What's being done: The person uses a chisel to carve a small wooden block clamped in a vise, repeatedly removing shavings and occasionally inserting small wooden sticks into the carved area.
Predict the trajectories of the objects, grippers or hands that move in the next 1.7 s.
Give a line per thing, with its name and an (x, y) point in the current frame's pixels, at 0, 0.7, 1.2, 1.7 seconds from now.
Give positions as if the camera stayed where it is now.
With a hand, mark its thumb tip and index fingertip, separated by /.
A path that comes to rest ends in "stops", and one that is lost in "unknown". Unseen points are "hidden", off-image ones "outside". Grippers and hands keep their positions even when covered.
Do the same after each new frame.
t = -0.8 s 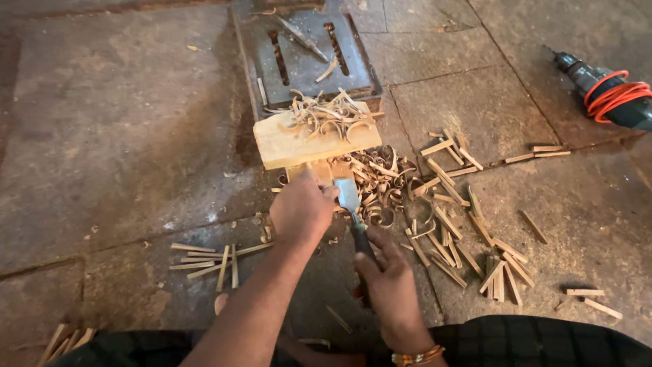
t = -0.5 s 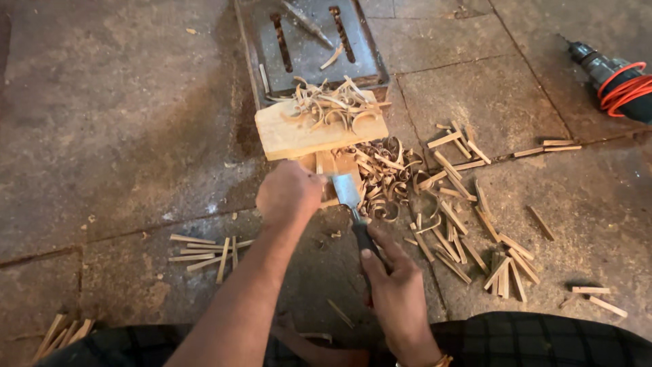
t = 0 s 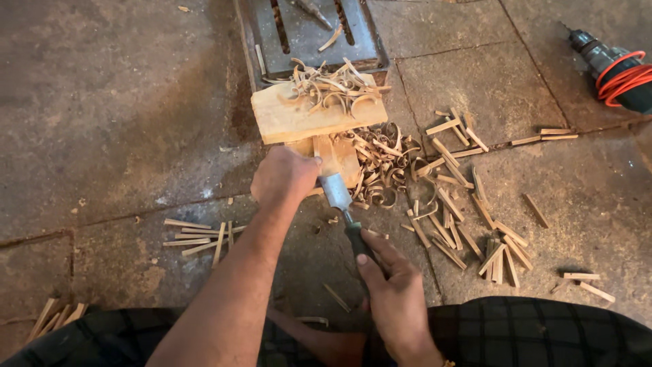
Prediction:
chisel with dark handle: (349, 221) (346, 220) (345, 207) (333, 188)
left hand: (319, 162)/(300, 168) (326, 177)/(306, 182) (331, 177)/(308, 177) (326, 167)/(312, 173)
right hand: (359, 256)/(363, 234) (353, 257)/(358, 234) (350, 244)/(356, 223) (336, 212)/(343, 195)

